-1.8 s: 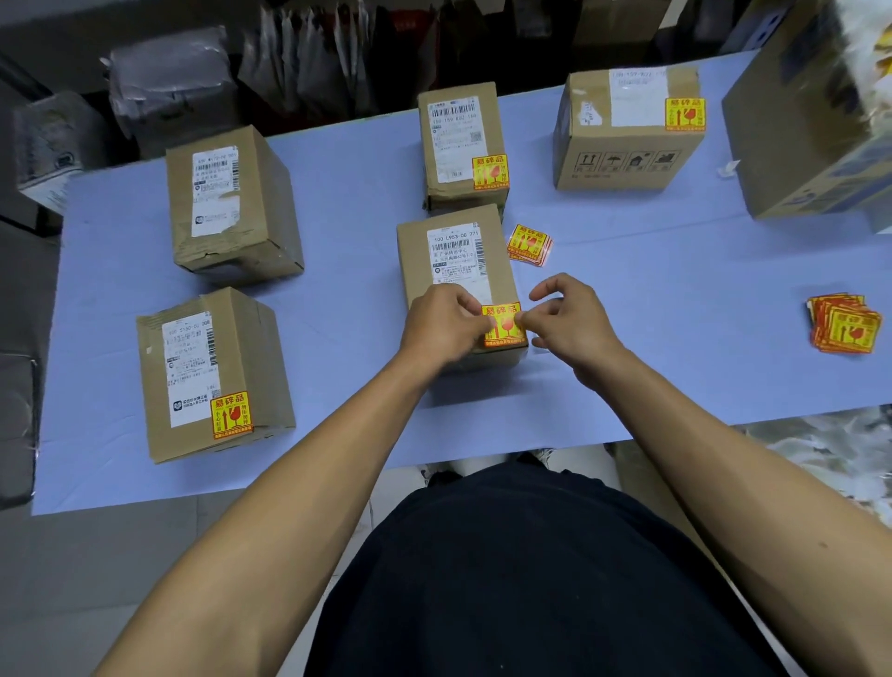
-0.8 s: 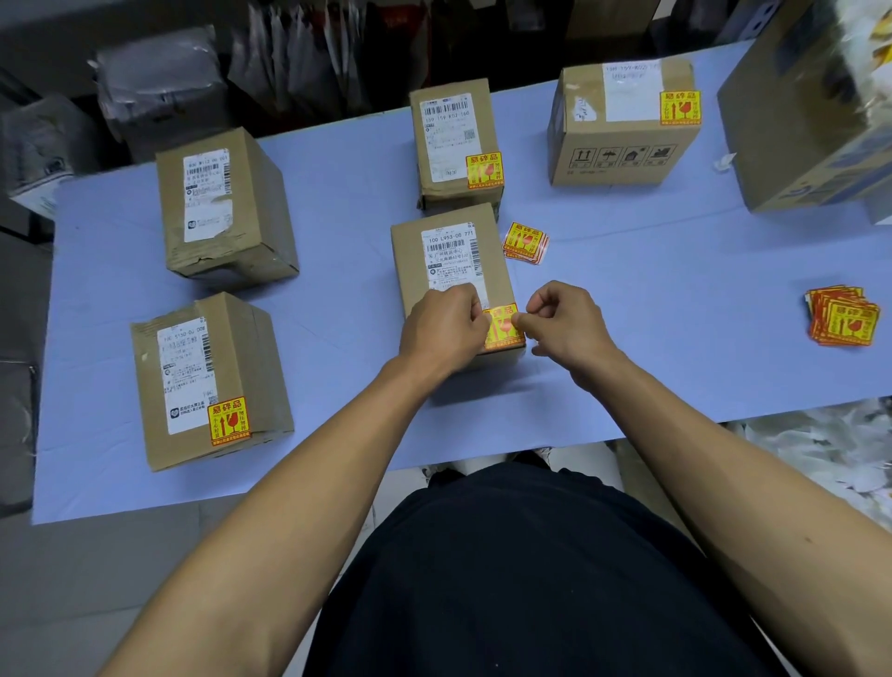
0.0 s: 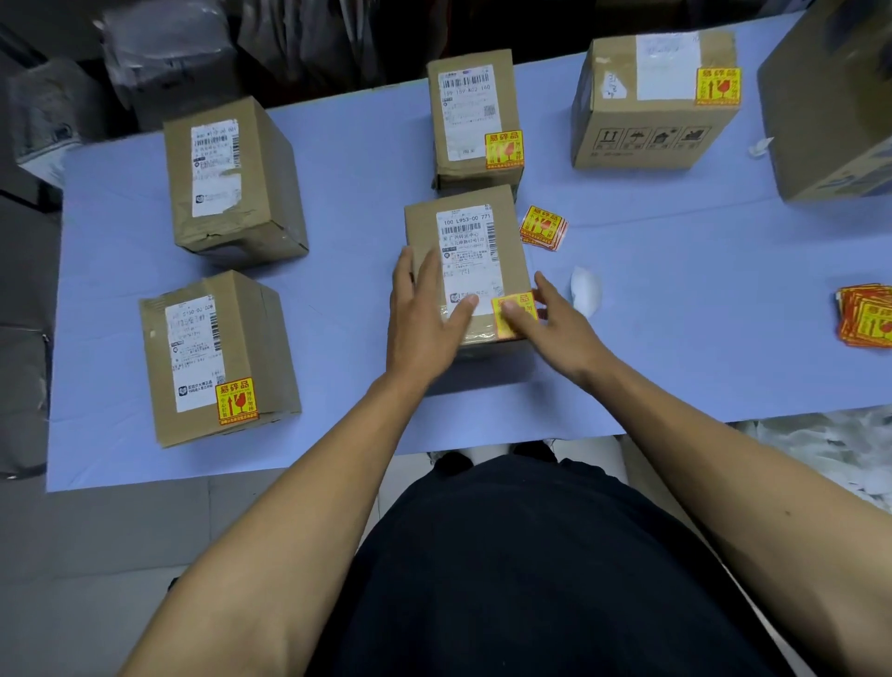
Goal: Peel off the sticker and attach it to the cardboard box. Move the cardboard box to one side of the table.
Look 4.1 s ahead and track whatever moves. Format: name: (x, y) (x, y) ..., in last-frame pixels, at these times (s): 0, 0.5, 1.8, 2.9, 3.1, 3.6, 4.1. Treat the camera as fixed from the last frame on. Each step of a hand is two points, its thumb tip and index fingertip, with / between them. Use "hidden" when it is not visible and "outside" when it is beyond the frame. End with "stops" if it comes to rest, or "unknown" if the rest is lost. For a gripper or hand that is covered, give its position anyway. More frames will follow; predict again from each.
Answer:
cardboard box with white shipping label: (470, 268) (460, 271) (345, 127) stops
worn cardboard box with torn label: (231, 181) (231, 181) (231, 181) (231, 181) (231, 181) (234, 184) (250, 189)
yellow and red fragile sticker: (516, 313) (504, 316) (379, 158) stops
left hand: (468, 295)/(432, 251) (445, 277)/(428, 271) (325, 128)/(321, 135) (181, 182)/(153, 144) (176, 187)/(151, 160) (199, 207)/(170, 178) (187, 176)/(212, 184)
right hand: (502, 300)/(533, 272) (483, 285)/(499, 272) (351, 121)/(393, 133) (228, 164)/(230, 103) (205, 182)/(213, 130) (228, 213)/(240, 161) (225, 159)/(277, 178)

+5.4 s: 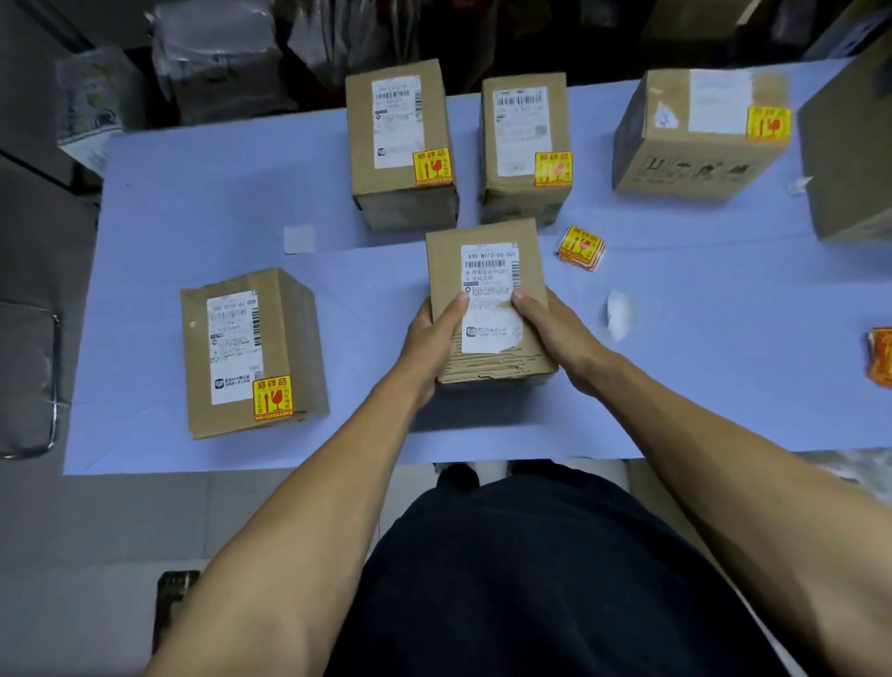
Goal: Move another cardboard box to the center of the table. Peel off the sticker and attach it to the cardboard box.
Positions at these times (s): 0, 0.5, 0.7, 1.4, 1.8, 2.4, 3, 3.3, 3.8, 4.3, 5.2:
yellow and red fragile sticker: (580, 247) (580, 247) (580, 247) (573, 245) (578, 243) (542, 226) (488, 228) (485, 228) (479, 224) (480, 234) (470, 234)
left hand: (466, 298)/(462, 296) (465, 280)/(445, 267) (495, 270)/(479, 225) (515, 272)/(501, 232) (515, 274)/(503, 233) (534, 215)/(534, 216) (502, 227)/(510, 223) (507, 224)/(511, 225) (496, 219)/(503, 223) (503, 225)/(505, 229) (489, 231)/(487, 229)
right hand: (510, 293)/(506, 286) (520, 269)/(512, 275) (577, 261)/(566, 278) (581, 252)/(587, 238) (588, 245)/(592, 239) (533, 232)/(532, 220) (518, 229)/(521, 219) (514, 221)/(511, 229) (507, 220)/(506, 227) (509, 224)/(505, 233) (501, 229)/(499, 239)

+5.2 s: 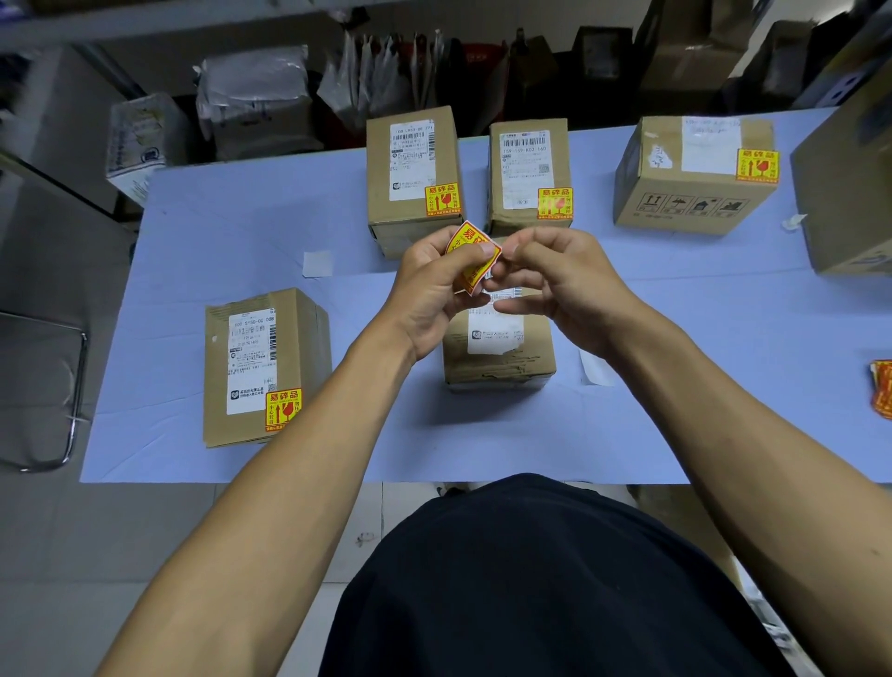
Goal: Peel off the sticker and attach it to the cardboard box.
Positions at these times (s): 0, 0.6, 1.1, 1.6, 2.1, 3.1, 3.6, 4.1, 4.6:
yellow and red fragile sticker: (472, 255) (496, 245) (527, 247) (523, 259) (519, 278) (525, 296) (527, 329) (535, 347) (536, 351)
white sticker backing paper: hidden hidden hidden (598, 313) (618, 333) hidden hidden hidden hidden
left hand: (491, 253)/(488, 251) (497, 253)/(479, 237) (520, 260)/(522, 264) (492, 265)/(500, 265) (493, 276)/(501, 279) (507, 294)/(507, 294) (508, 324)/(509, 326) (518, 338)/(517, 346) (518, 345)/(515, 349)
right hand: (500, 251)/(497, 259) (512, 253)/(505, 260) (525, 252)/(522, 264) (614, 308)/(608, 320) (609, 361)/(608, 353) (531, 286)/(534, 287) (537, 327)/(541, 322) (550, 346)/(566, 343) (552, 351)/(569, 348)

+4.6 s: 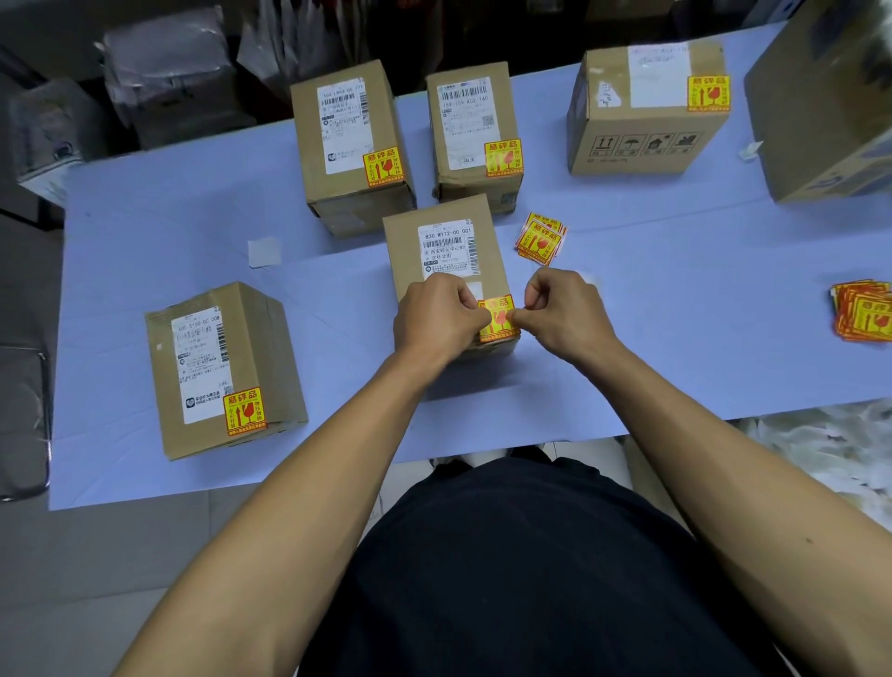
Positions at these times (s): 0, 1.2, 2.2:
worn cardboard box with torn label: (449, 272) (446, 274) (334, 289)
yellow and red fragile sticker: (496, 318) (495, 322) (405, 335)
left hand: (477, 315)/(474, 320) (434, 275)/(381, 269) (326, 286)/(336, 284)
right hand: (513, 316)/(530, 311) (477, 255)/(494, 259) (366, 267)/(381, 274)

